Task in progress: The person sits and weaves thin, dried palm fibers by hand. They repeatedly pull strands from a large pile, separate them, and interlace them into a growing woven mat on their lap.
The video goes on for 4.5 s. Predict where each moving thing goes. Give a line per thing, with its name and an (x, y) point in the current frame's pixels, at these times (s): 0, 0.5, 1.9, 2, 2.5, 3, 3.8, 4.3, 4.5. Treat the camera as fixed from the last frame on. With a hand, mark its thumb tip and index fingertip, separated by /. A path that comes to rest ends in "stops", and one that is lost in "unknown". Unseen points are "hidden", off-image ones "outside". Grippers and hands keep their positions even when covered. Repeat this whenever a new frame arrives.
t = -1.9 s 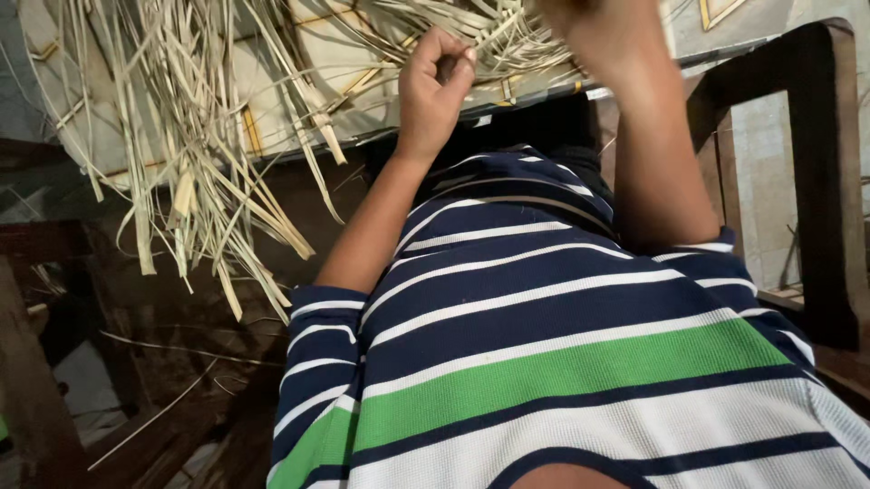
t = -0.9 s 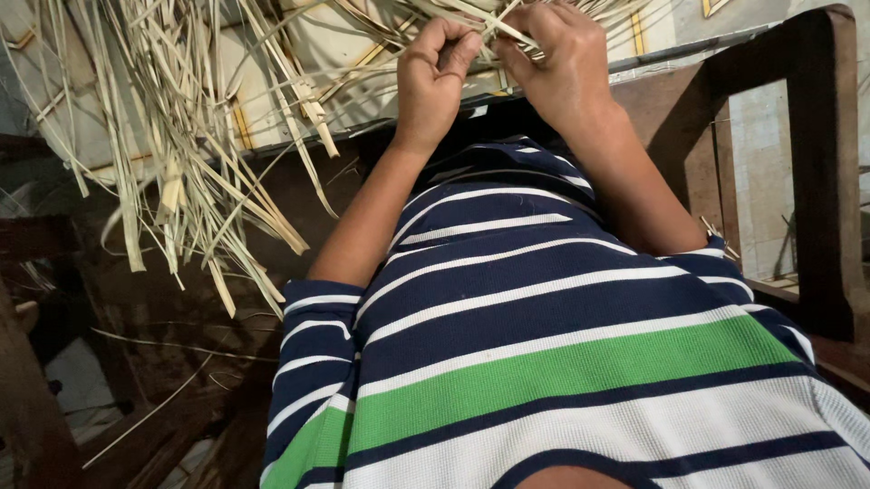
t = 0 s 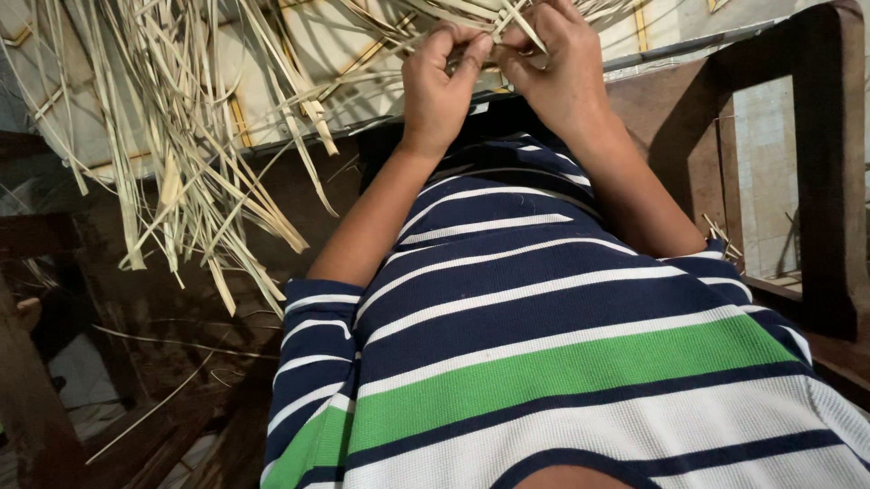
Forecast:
left hand: (488, 42)/(491, 40) (489, 47)/(492, 43) (478, 43)/(485, 34) (482, 37)/(480, 56) (473, 60)/(493, 36) (480, 43)/(480, 43) (481, 26)/(482, 20) (488, 27)/(495, 26) (487, 24)/(491, 37)
right hand: (507, 52)/(523, 56) (491, 39)/(486, 49) (510, 50)/(502, 41) (511, 39)/(515, 36) (494, 71)/(488, 55) (486, 40)/(484, 25) (528, 92)/(537, 85) (522, 56)/(517, 51) (537, 43)/(525, 21)

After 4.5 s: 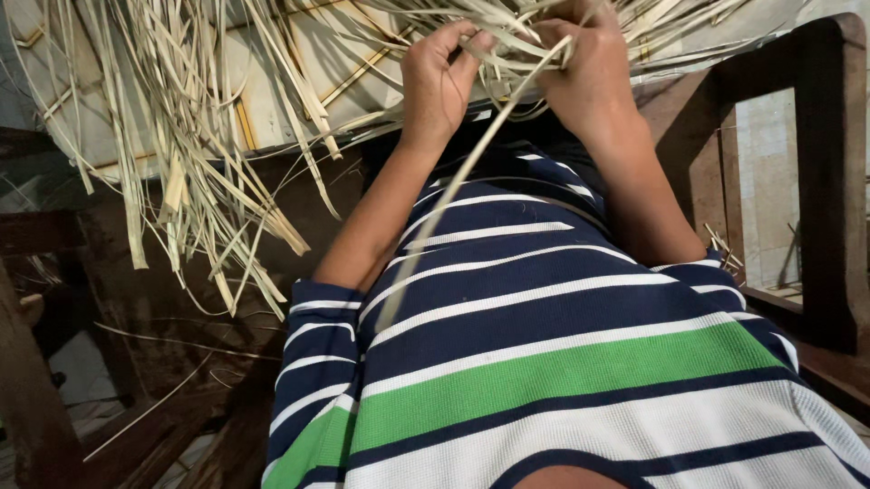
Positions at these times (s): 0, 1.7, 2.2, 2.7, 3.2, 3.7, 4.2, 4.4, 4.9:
left hand: (491, 34)/(495, 47) (486, 46)/(486, 41) (489, 47)/(493, 39) (497, 41)/(494, 25) (498, 37)/(492, 18) (496, 45)/(487, 23) (493, 43)/(496, 30) (500, 50)/(506, 25) (504, 40)/(516, 34)
right hand: (540, 52)/(529, 31) (482, 30)/(481, 23) (498, 51)/(498, 31) (507, 84)/(520, 68) (527, 43)/(528, 15) (528, 40)/(524, 13) (506, 60)/(508, 38) (520, 57)/(517, 45) (515, 38)/(514, 8)

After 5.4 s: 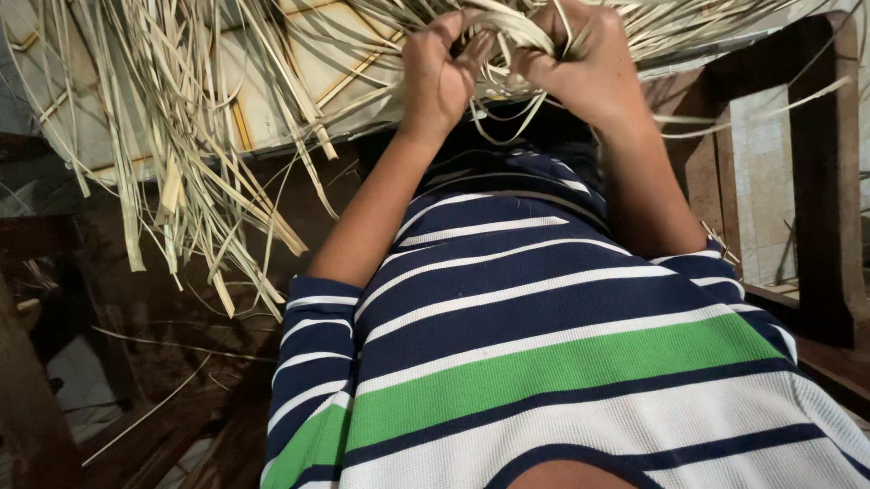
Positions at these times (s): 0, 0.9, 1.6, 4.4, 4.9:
left hand: (491, 32)/(491, 38) (489, 39)/(482, 32) (487, 50)/(497, 32) (493, 52)/(491, 48) (488, 46)/(478, 58)
right hand: (522, 56)/(527, 60) (528, 37)/(531, 18) (516, 61)/(518, 43) (499, 40)/(491, 30) (520, 94)/(511, 68)

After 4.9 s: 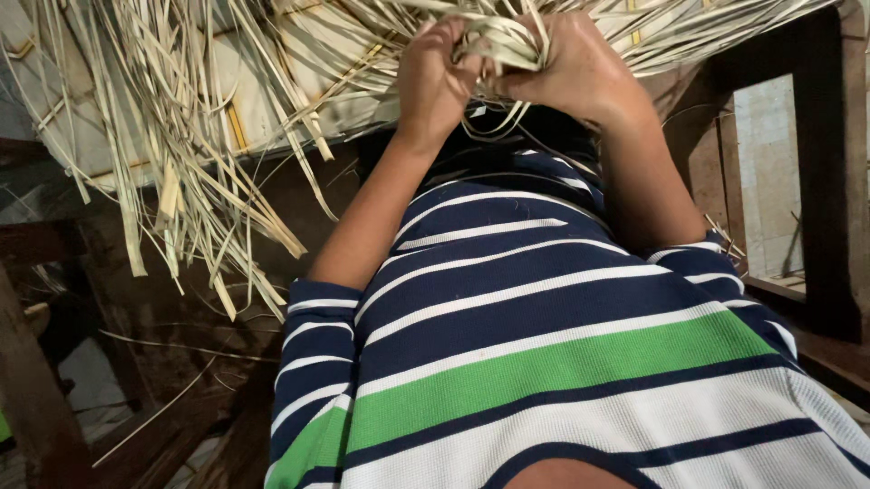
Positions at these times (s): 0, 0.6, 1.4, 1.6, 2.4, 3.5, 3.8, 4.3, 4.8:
left hand: (482, 40)/(472, 52) (488, 48)/(485, 32) (481, 49)/(484, 26) (488, 44)/(485, 29) (494, 47)/(500, 23) (486, 56)/(493, 38) (483, 36)/(487, 30) (489, 52)/(488, 48) (491, 56)/(487, 50)
right hand: (515, 88)/(506, 62) (519, 56)/(514, 42) (518, 61)/(516, 30) (508, 63)/(513, 70) (511, 77)/(511, 63) (510, 93)/(509, 79) (530, 57)/(533, 43) (506, 75)/(517, 93) (528, 67)/(541, 53)

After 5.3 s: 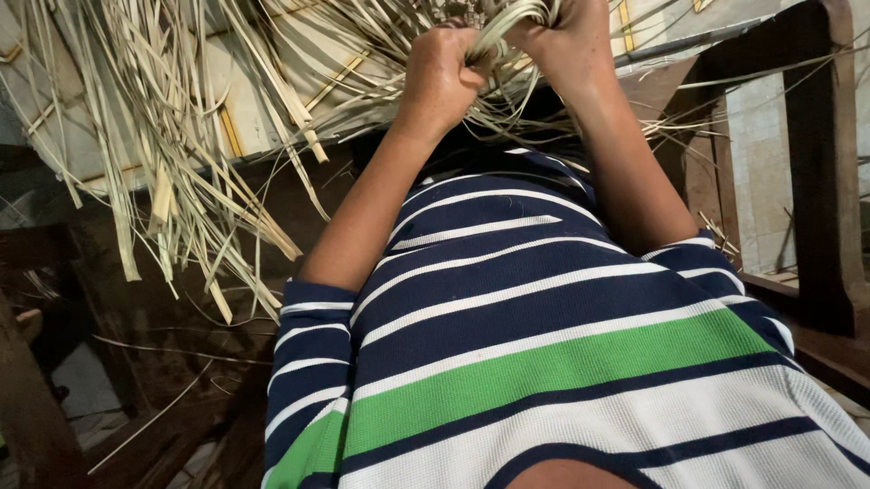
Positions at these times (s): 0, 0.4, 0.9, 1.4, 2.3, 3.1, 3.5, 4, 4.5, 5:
woven palm fiber mat with loose strands: (498, 38) (504, 43) (508, 41) (506, 39) (507, 42) (509, 40) (505, 42) (512, 46) stops
left hand: (480, 59)/(493, 64) (479, 52)/(487, 42) (483, 45)/(485, 40) (501, 30)/(485, 34) (489, 51)/(487, 38) (497, 50)/(503, 50) (506, 45)/(491, 42) (501, 44)/(491, 56) (470, 61)/(476, 66) (499, 56)/(487, 60)
right hand: (512, 23)/(518, 21) (514, 74)/(532, 42) (517, 80)/(549, 62) (528, 63)/(526, 53) (501, 86)/(521, 47) (536, 15)/(544, 20) unknown

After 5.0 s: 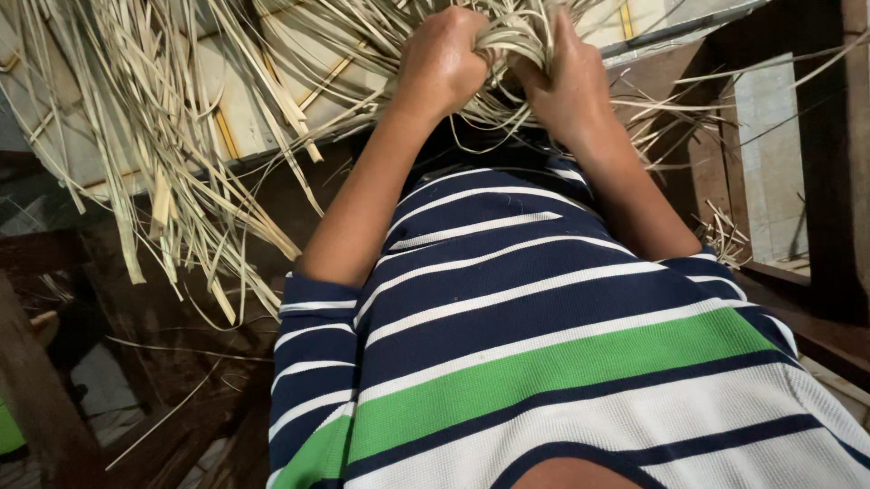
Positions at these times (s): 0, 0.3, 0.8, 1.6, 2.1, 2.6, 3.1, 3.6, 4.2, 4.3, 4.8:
woven palm fiber mat with loose strands: (508, 38) (512, 40) (512, 37) (531, 24) (484, 20) (477, 20) (486, 22) (491, 8) (495, 17) stops
left hand: (490, 50)/(479, 55) (487, 59)/(483, 59) (487, 34)/(485, 47) (464, 29)/(495, 2) (459, 47)/(447, 2) (446, 72)/(387, 2) (462, 16)/(435, 59) (510, 22)/(463, 55) (512, 35)/(464, 21) (507, 36)/(495, 40) (499, 44)/(490, 36)
right hand: (517, 63)/(530, 27) (510, 74)/(522, 41) (573, 67)/(623, 12) (506, 100)/(504, 98) (520, 128)/(519, 142) (514, 127)/(511, 131) (558, 128)/(576, 109) (604, 74)/(587, 60) (529, 60)/(526, 40) (537, 50)/(531, 31) (580, 4)/(569, 28)

